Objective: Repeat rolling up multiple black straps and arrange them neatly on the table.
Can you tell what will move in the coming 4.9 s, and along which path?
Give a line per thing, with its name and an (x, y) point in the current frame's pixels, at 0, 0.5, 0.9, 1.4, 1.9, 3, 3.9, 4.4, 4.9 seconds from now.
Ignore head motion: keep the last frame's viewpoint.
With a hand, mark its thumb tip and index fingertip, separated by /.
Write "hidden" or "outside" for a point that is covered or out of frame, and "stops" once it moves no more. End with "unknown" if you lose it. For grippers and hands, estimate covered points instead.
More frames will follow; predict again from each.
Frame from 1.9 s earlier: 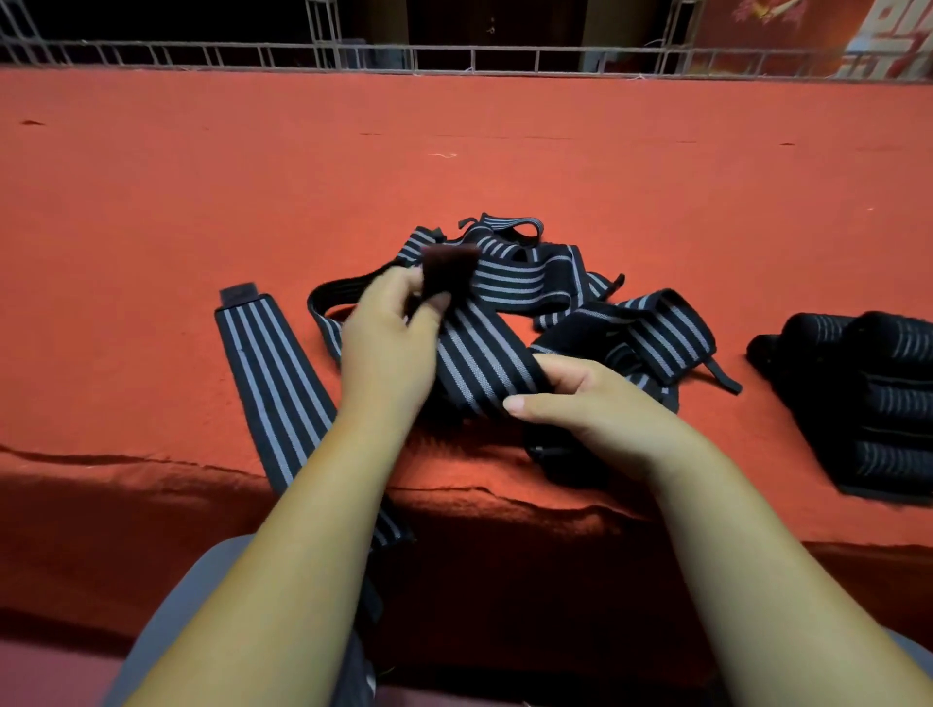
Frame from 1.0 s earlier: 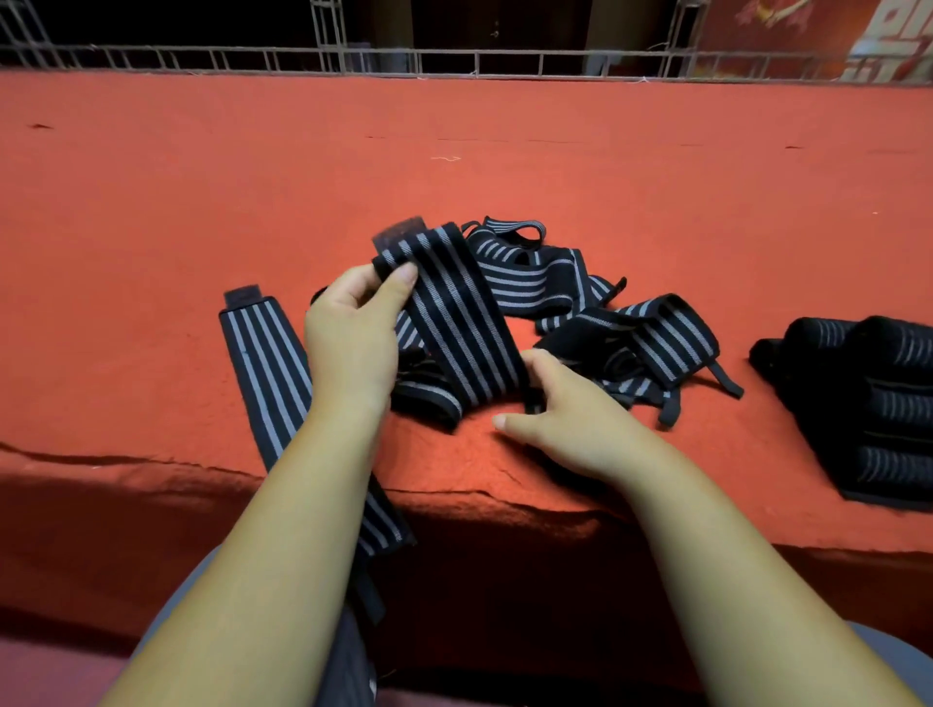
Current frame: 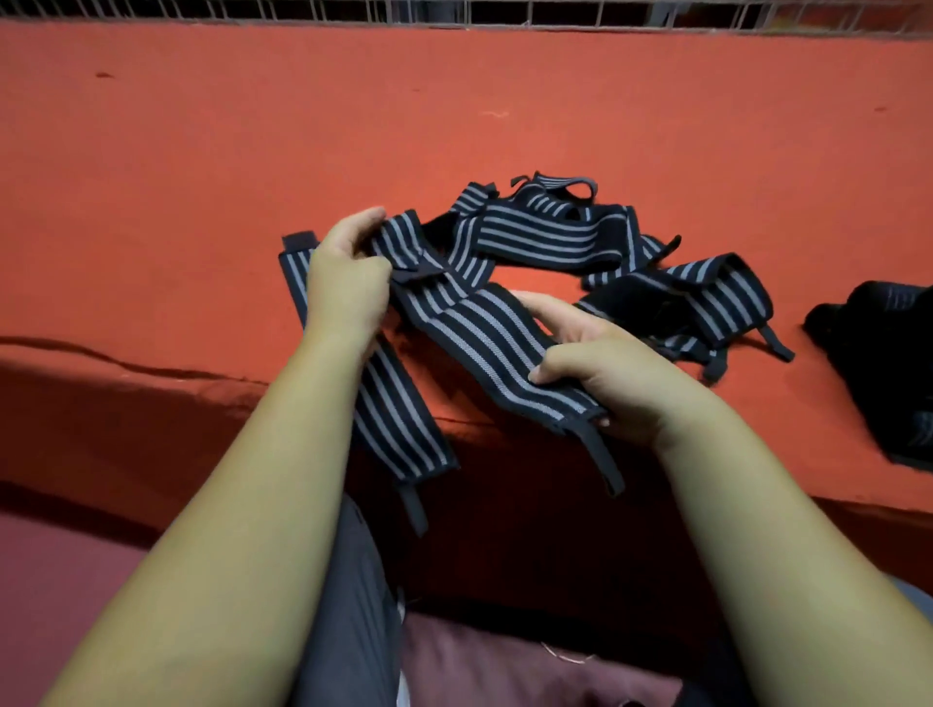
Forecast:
black strap with grey stripes: (481, 338) (427, 397) (402, 408) (347, 373) (271, 367) (219, 316) (231, 344) stops
black strap with grey stripes: (474, 326) (474, 326) (474, 326) (474, 326) (474, 326) (424, 312) (469, 283) (479, 305) (456, 320)
left hand: (383, 279)/(389, 220) (342, 288)/(351, 265) (280, 256)/(293, 294) (249, 214)/(264, 236) (220, 215)/(233, 249) (306, 341)/(331, 329) (472, 330)/(484, 306) (471, 324)/(479, 305) (438, 265)/(425, 257)
right hand: (541, 381)/(489, 308) (459, 382)/(449, 387) (481, 418)/(453, 421) (410, 362)/(418, 385) (309, 387)/(354, 410) (460, 327)/(482, 297) (532, 295)/(522, 312) (518, 294)/(486, 277) (473, 325)/(467, 347)

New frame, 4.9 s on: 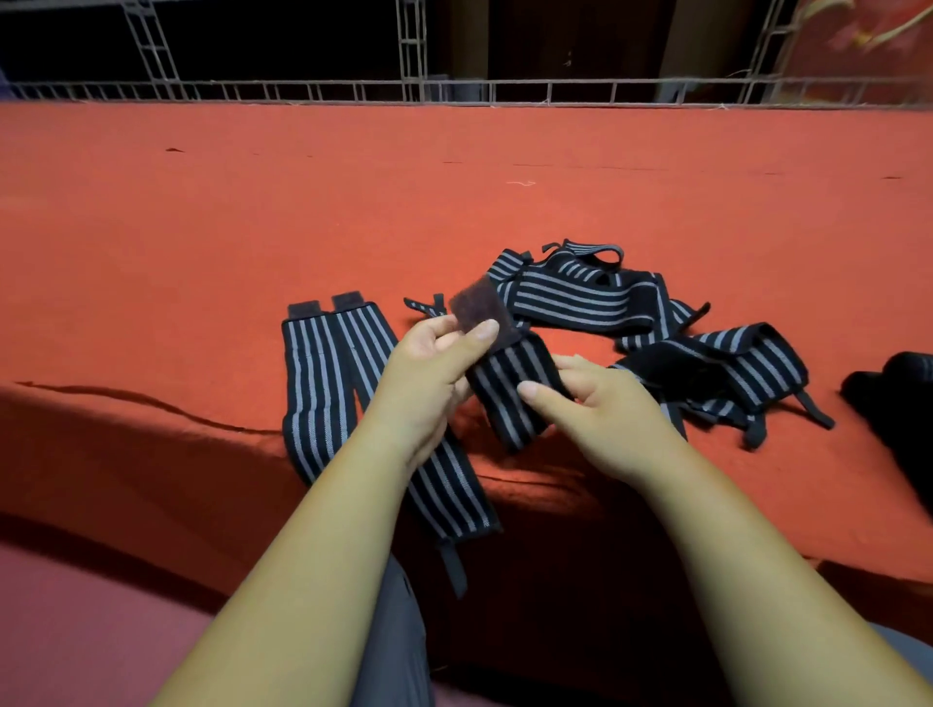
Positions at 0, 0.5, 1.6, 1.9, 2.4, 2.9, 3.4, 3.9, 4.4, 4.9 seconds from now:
black strap with grey stripes: (513, 386) (499, 373) (520, 408) (518, 404) (500, 427) (468, 365) (519, 395) stops
black strap with grey stripes: (576, 300) (576, 300) (576, 300) (576, 300) (576, 300) (576, 300) (576, 300) (572, 302) (577, 302) (592, 403)
left hand: (492, 333)/(478, 325) (456, 327)/(456, 320) (416, 315)/(420, 311) (430, 312)/(434, 315) (414, 289)/(414, 287) (396, 283)/(390, 284) (499, 339)/(471, 325) (531, 366)/(516, 334) (533, 345)/(528, 339) (541, 327)/(530, 348)
right hand: (523, 389)/(517, 409) (511, 411)/(547, 429) (535, 395)/(500, 375) (531, 409)/(506, 376) (512, 422)/(495, 387) (491, 406)/(492, 405) (512, 383)/(519, 386) (558, 370)/(548, 380) (570, 337)/(553, 362) (589, 384)/(569, 368)

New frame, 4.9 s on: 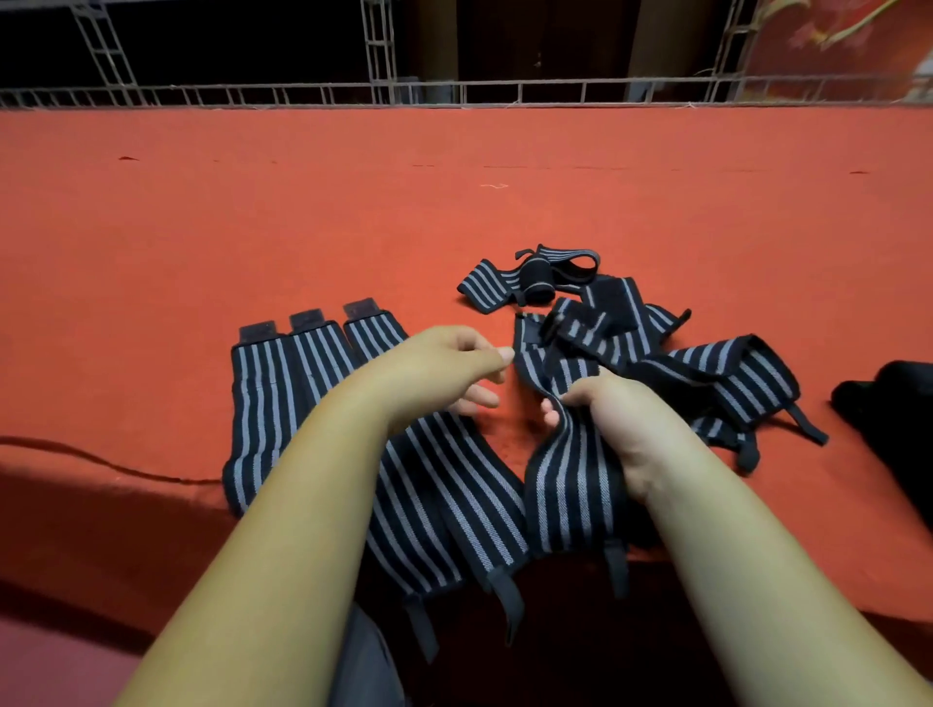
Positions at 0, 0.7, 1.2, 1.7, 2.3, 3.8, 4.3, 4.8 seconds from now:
black strap with grey stripes: (571, 430) (566, 445) (578, 462) (578, 461) (582, 473) (544, 403) (483, 435) (446, 448)
left hand: (511, 351)/(501, 373) (536, 374)/(511, 278) (569, 385)/(571, 293) (561, 338)/(568, 303) (536, 338)/(531, 348) (448, 299)/(452, 304) (409, 296)/(392, 334) (368, 297)/(366, 306)
right hand: (566, 411)/(544, 392) (591, 337)/(590, 323) (600, 324)/(574, 340) (592, 349)/(562, 339) (578, 377)/(551, 374) (560, 406)/(521, 372) (523, 437)/(504, 375) (476, 405)/(460, 411)

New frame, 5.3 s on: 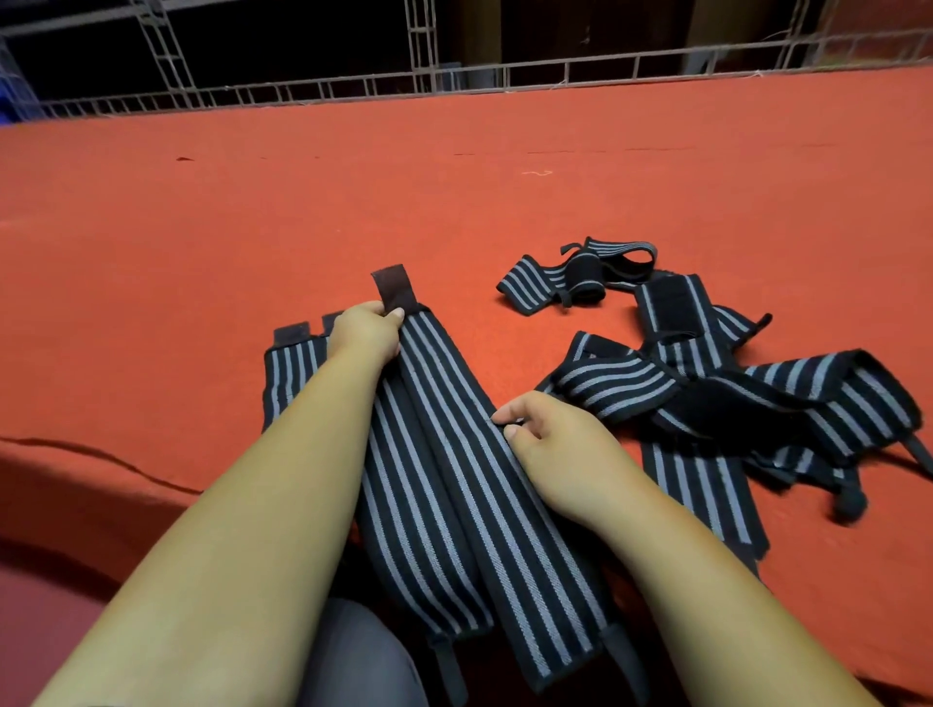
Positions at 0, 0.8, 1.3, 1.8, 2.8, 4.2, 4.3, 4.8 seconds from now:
black strap with grey stripes: hidden (449, 449) hidden hidden outside outside outside (895, 657)
black strap with grey stripes: (481, 474) (474, 436) (587, 420) (852, 538) (761, 585) (781, 594) (775, 571) (755, 524)
left hand: (396, 304)/(389, 309) (435, 253)/(423, 245) (684, 145)/(640, 131) outside/(901, 158) (714, 407)/(746, 381) (774, 476)/(762, 449) (751, 462)/(752, 437) (687, 431)/(716, 408)
right hand: (512, 422)/(495, 421) (530, 405)/(510, 404) (808, 207)/(711, 231) outside (841, 426)/(795, 375) (828, 463)/(795, 437) (824, 452)/(789, 427) (900, 414)/(713, 441)

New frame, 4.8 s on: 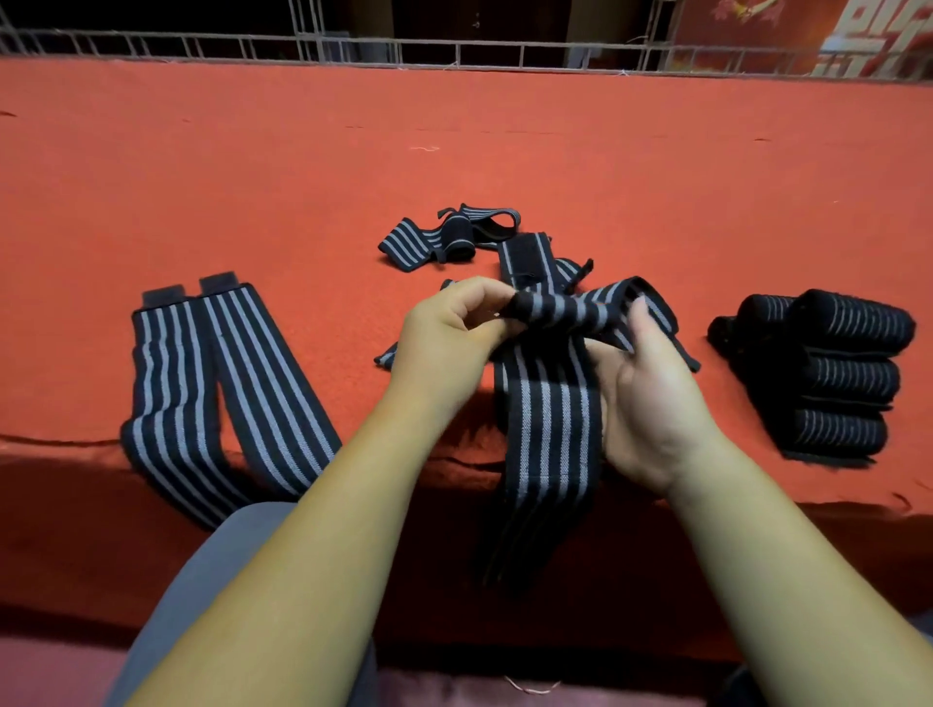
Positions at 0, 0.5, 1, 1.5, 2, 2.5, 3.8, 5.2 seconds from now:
black strap with grey stripes: (554, 394) (559, 393) (574, 379) (546, 365) (555, 345) (553, 375) (535, 324) (693, 385)
black strap with grey stripes: (554, 394) (559, 393) (574, 379) (546, 365) (555, 345) (553, 375) (535, 324) (693, 385)
black strap with grey stripes: (641, 303) (641, 303) (641, 303) (641, 303) (641, 303) (641, 303) (641, 303) (666, 319)
left hand: (510, 334)/(523, 310) (494, 337)/(525, 315) (543, 307)/(573, 333) (533, 343)/(539, 322) (529, 344)/(541, 308) (497, 374)/(536, 314) (509, 353)/(503, 293) (567, 361)/(582, 293)
right hand: (631, 301)/(529, 341) (566, 344)/(544, 334) (586, 338)/(592, 295) (589, 310)/(564, 314) (575, 341)/(559, 321) (584, 323)/(539, 320) (574, 324)/(534, 352) (680, 366)/(680, 340)

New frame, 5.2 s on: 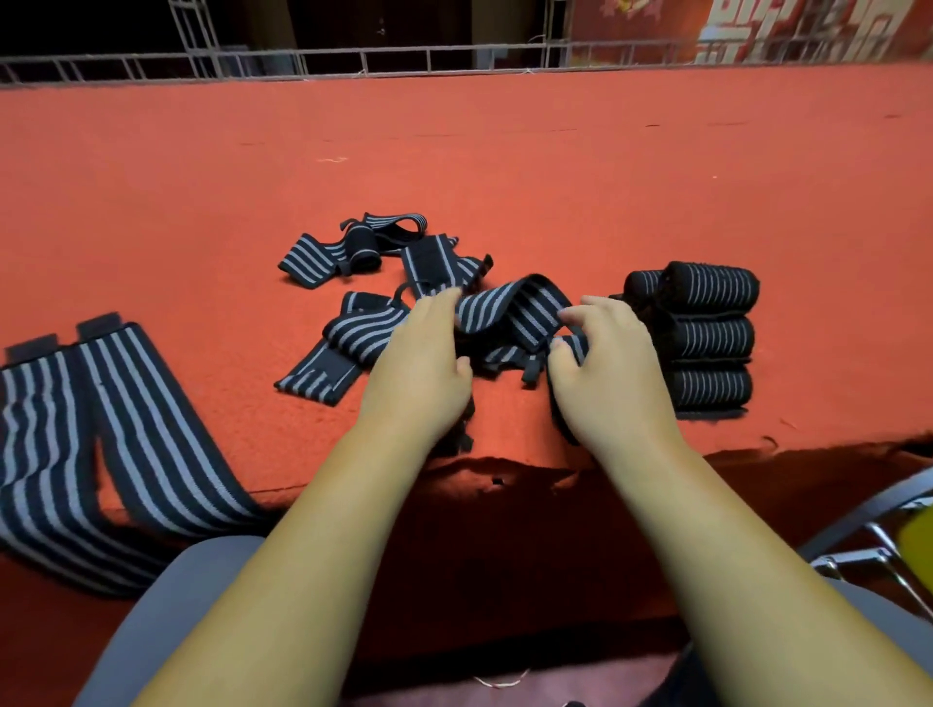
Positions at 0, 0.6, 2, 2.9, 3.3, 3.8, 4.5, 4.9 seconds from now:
black strap with grey stripes: (571, 364) (585, 377) stops
black strap with grey stripes: (571, 364) (585, 377) stops
black strap with grey stripes: (496, 309) (412, 372) (398, 398) (346, 436) (364, 436) (358, 425) (352, 410) (353, 408)
left hand: (461, 358)/(465, 290) (377, 392)/(348, 403) (352, 334)/(335, 323) (363, 361)/(360, 327) (398, 327)/(410, 336) (369, 296)/(378, 294) (269, 286)/(278, 276) (248, 299)/(255, 292)
right hand: (563, 348)/(562, 323) (420, 366)/(434, 335) (396, 380)/(433, 351) (424, 303)/(398, 328) (443, 306)/(430, 320) (410, 312)/(402, 341) (357, 407)/(348, 407) (353, 398)/(330, 369)

